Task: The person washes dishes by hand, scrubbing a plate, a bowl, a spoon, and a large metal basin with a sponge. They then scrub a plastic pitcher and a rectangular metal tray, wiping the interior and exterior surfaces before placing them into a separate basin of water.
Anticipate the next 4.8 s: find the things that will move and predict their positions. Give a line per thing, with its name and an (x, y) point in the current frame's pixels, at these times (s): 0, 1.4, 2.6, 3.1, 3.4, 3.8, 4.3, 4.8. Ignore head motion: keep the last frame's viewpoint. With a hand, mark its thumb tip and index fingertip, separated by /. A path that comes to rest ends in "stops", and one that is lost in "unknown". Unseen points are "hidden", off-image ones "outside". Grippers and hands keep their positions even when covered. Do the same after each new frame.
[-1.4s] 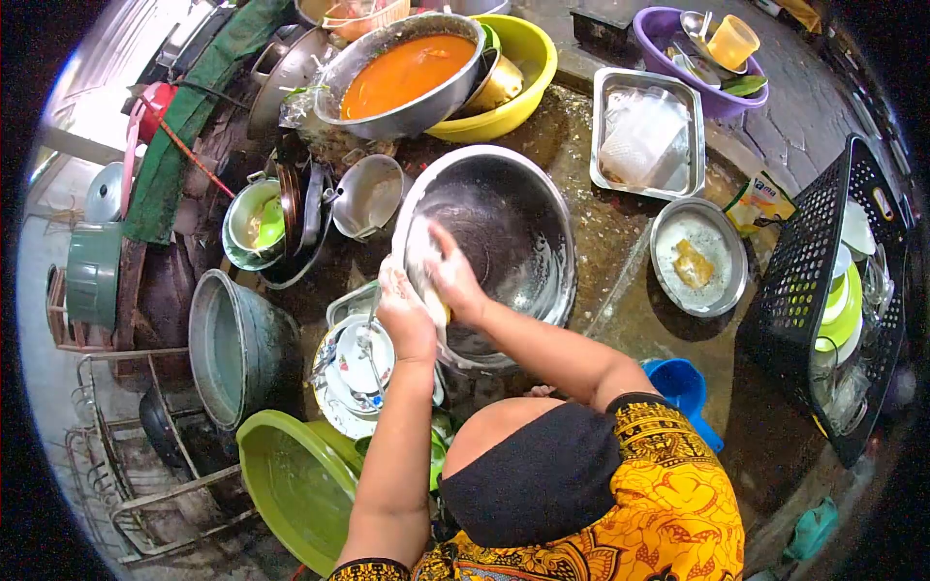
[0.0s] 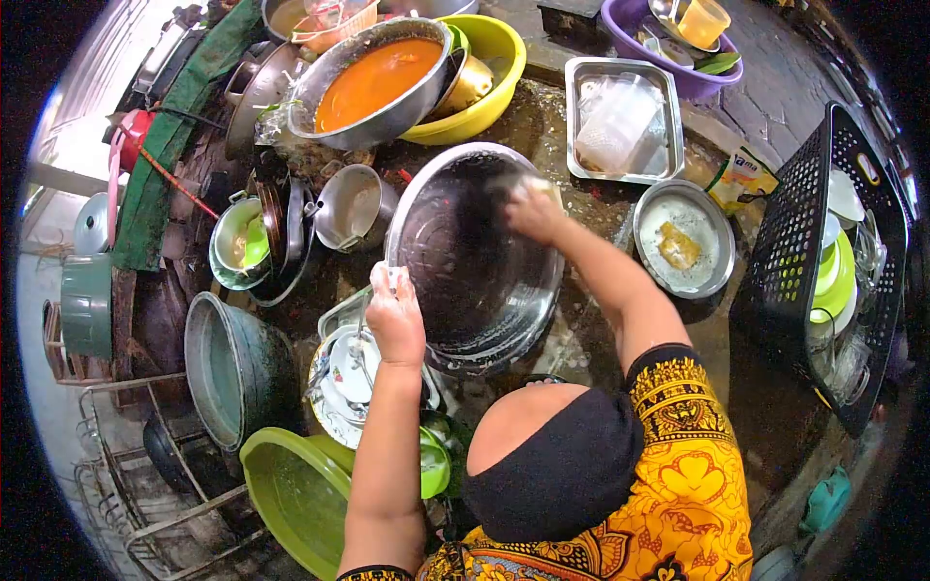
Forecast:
large round steel basin: (474, 259) (456, 238) (452, 247) (416, 280) (416, 272) (410, 263) (463, 234) (451, 226)
soapy yellow sponge: (542, 193) hidden (501, 208) (490, 212) (438, 278) (501, 252) (490, 161) (519, 181)
dark gray-green scouring pad: (509, 187) (514, 249) (419, 219) (475, 202) (398, 234) (477, 222) (411, 160) (439, 193)
left hand: (403, 272)/(390, 262) (487, 309)/(484, 311) (381, 244)/(377, 220) (339, 312)/(335, 305) (337, 299)/(334, 290) (335, 275)/(340, 264) (372, 186)/(400, 180) (379, 184)/(394, 179)
right hand: (513, 232)/(508, 224) (558, 264)/(531, 244) (426, 276)/(396, 246) (478, 211)/(487, 198) (419, 270)/(421, 238) (482, 249)/(489, 226) (423, 223)/(402, 201) (468, 246)/(447, 228)

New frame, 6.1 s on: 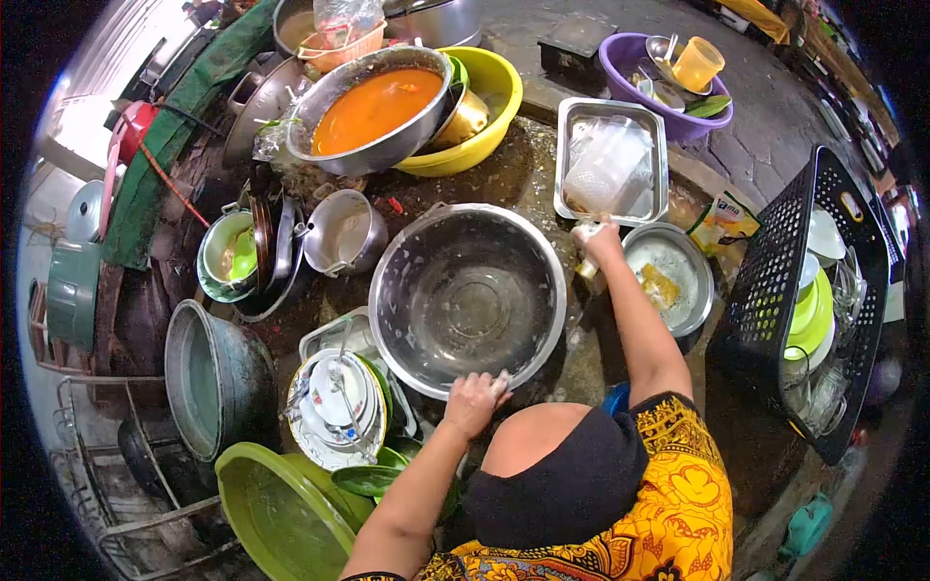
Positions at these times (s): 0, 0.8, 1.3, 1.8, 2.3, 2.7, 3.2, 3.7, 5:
large round steel basin: (468, 301) (458, 311) (466, 344) stops
soapy yellow sponge: (587, 261) (599, 337) (542, 268) (528, 241) (531, 279) (612, 347) (667, 308) (471, 373) (457, 389)
dark gray-green scouring pad: (584, 232) (582, 313) (521, 235) (514, 218) (494, 238) (571, 313) (656, 285) (663, 291) (663, 291)
rectangular metal tray: (612, 161) (564, 231) (557, 238) stops
small clear round cup: hidden hidden hidden hidden (458, 243) (515, 339) (511, 371) (472, 343) (436, 374)
left hand: (507, 394)/(503, 376) (468, 414)/(471, 394) (478, 448)/(474, 429) (464, 432)/(457, 412) (435, 366)/(418, 333) (508, 353)/(500, 338) (487, 346)/(493, 355) (445, 332)/(468, 335) (406, 363)/(430, 355)
right hand: (576, 231)/(603, 216) (577, 321)/(595, 292) (520, 218)/(533, 208) (503, 207)/(530, 206) (489, 255)/(491, 219) (562, 330)/(551, 297) (688, 267)/(690, 273) (470, 366)/(468, 346) (465, 387)/(452, 380)

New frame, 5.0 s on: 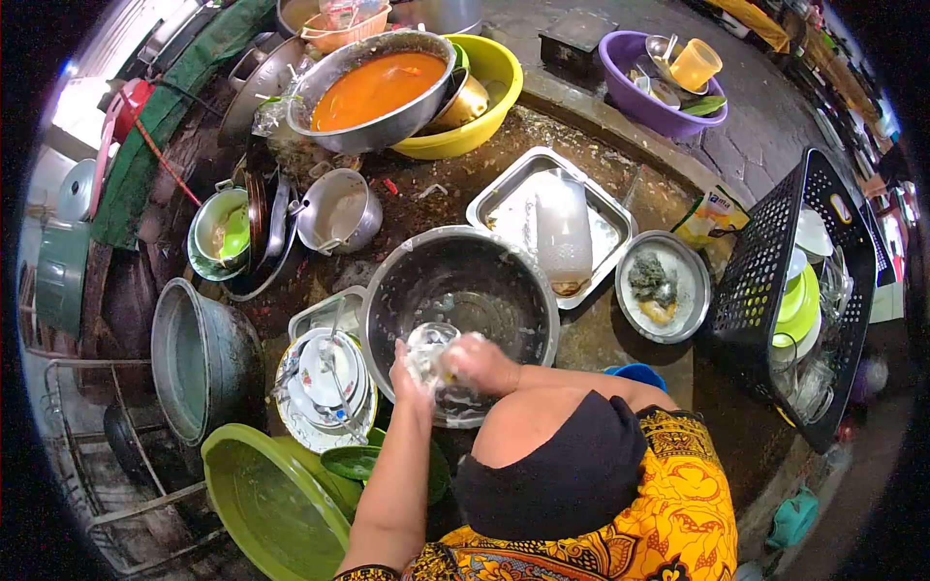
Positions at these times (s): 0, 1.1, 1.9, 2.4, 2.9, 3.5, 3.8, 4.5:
soapy yellow sponge: (452, 366) (508, 213) (541, 189) (445, 307) (594, 274) (644, 287) (531, 287) (256, 449)
clear plastic pitcher: (562, 232) (562, 232) (555, 229) (407, 271) (452, 346) (336, 435) (327, 462) (330, 455)
small clear round cup: (432, 350) (452, 370) (448, 384) stops
left hand: (400, 341)/(423, 334) (418, 350)/(447, 352) (417, 364)/(415, 357) (399, 310)/(427, 282) (410, 354)/(399, 326) (285, 434)/(283, 434) (267, 472)/(282, 482) (275, 447)/(288, 455)
right hand: (460, 365)/(447, 357) (512, 204)/(519, 210) (528, 193)/(544, 179) (447, 314)/(443, 283) (603, 264)/(597, 256) (630, 279)/(634, 269) (521, 295)/(519, 249) (267, 462)/(236, 443)

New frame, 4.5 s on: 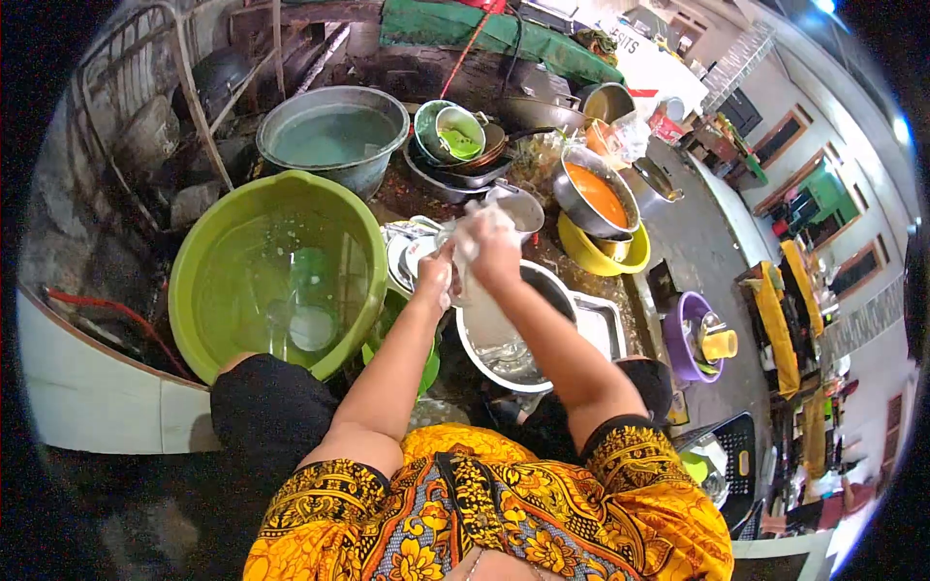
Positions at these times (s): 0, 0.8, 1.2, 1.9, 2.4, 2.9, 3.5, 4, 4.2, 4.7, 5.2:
soapy yellow sponge: (482, 229) (493, 239) (517, 266) hidden hidden hidden (492, 312) (497, 288) (499, 278) (504, 252) (483, 219)
clear plastic pitcher: (487, 283) (480, 293) (465, 271) (452, 274) (440, 274) (465, 277) (452, 309) (462, 296) (448, 300) (469, 278) (478, 264)
left hand: (452, 243)/(455, 254) (460, 249)/(465, 253) (475, 249)/(469, 238) (514, 263)/(498, 255) (482, 243)/(470, 245) (515, 265)/(503, 266) (474, 254)/(473, 253) (502, 257)/(499, 255) (486, 246)/(477, 251) (418, 237)/(427, 248) (436, 249)/(443, 255)
right hand: (469, 240)/(475, 212) (486, 250)/(502, 226) (513, 268)/(511, 256) (474, 284)/(465, 282) (472, 282)/(468, 277) (457, 288)/(447, 276) (498, 322)/(487, 309) (459, 298)/(444, 300) (455, 294)/(442, 298) (496, 257)/(515, 226) (475, 242)/(481, 218)

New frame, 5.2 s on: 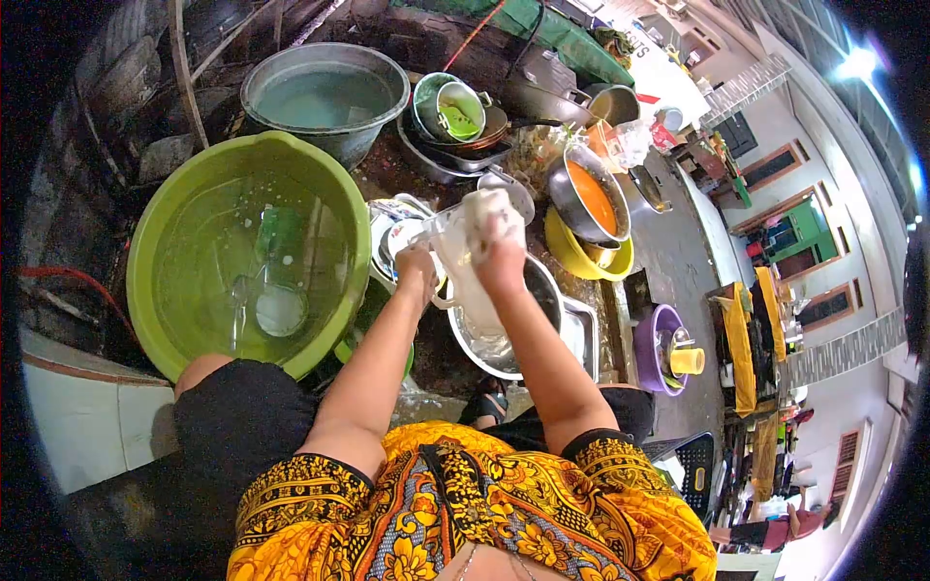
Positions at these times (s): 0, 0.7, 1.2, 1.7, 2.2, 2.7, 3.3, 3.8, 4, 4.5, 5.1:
soapy yellow sponge: (488, 218) (469, 241) (485, 277) (501, 313) (524, 288) (526, 265) (563, 367) (560, 359) (573, 352) (632, 331) (541, 308)
rectangular metal tray: (575, 338) (575, 338) (575, 338) (575, 338) (575, 338) (575, 338) (576, 340) (580, 332) (591, 328) (630, 314) (561, 281)
clear plastic pitcher: (474, 264) (465, 312) (450, 259) (441, 252) (453, 247) (495, 290) (497, 301) (495, 320) (490, 320) (515, 309) (515, 309)
left hand: (428, 241)/(435, 248) (436, 246)/(449, 245) (398, 228)/(401, 216) (385, 226)/(382, 219) (395, 228)/(398, 223) (440, 260)/(447, 250) (465, 286)/(468, 290) (475, 293)/(474, 302) (471, 294)/(466, 302) (542, 329)/(543, 305) (367, 209)/(360, 194)
right hand: (476, 242)/(486, 217) (477, 246)/(454, 250) (503, 278)/(484, 265) (518, 286)/(505, 277) (536, 277)/(530, 270) (518, 265)/(514, 265) (560, 367)/(565, 365) (555, 371)/(558, 358) (575, 359)/(578, 347) (626, 326)/(630, 326) (549, 316)/(544, 306)

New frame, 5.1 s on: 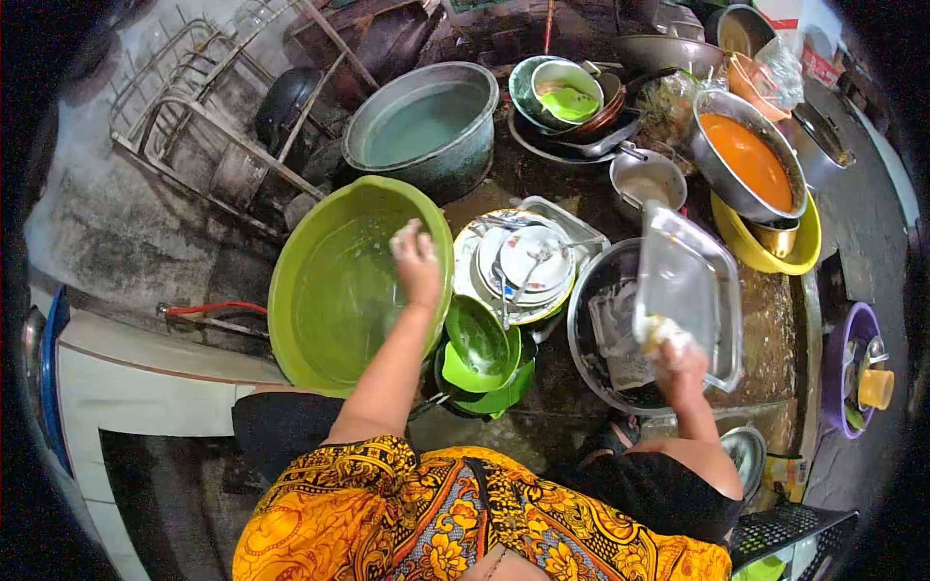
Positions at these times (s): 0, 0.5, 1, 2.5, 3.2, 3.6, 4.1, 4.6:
soapy yellow sponge: (658, 334) (594, 342) (647, 302) (726, 449) (729, 384) (670, 349) (672, 343) (730, 348)
rectangular metal tray: (689, 295) (626, 284) (676, 269) (690, 352) (701, 355) (701, 361) (696, 373) (698, 377)
left hand: (428, 239)/(420, 226) (429, 228)/(447, 228) (569, 263)/(567, 259) (636, 361)/(638, 338) (658, 351)/(647, 330) (658, 347)/(650, 336) (651, 357)/(636, 339) (651, 363)/(646, 352)
right hand: (667, 346)/(664, 331) (595, 364)/(587, 354) (654, 320)/(654, 300) (723, 458)/(733, 447) (717, 386)/(723, 379) (654, 369)/(659, 350) (661, 363)/(668, 344) (721, 344)/(727, 338)

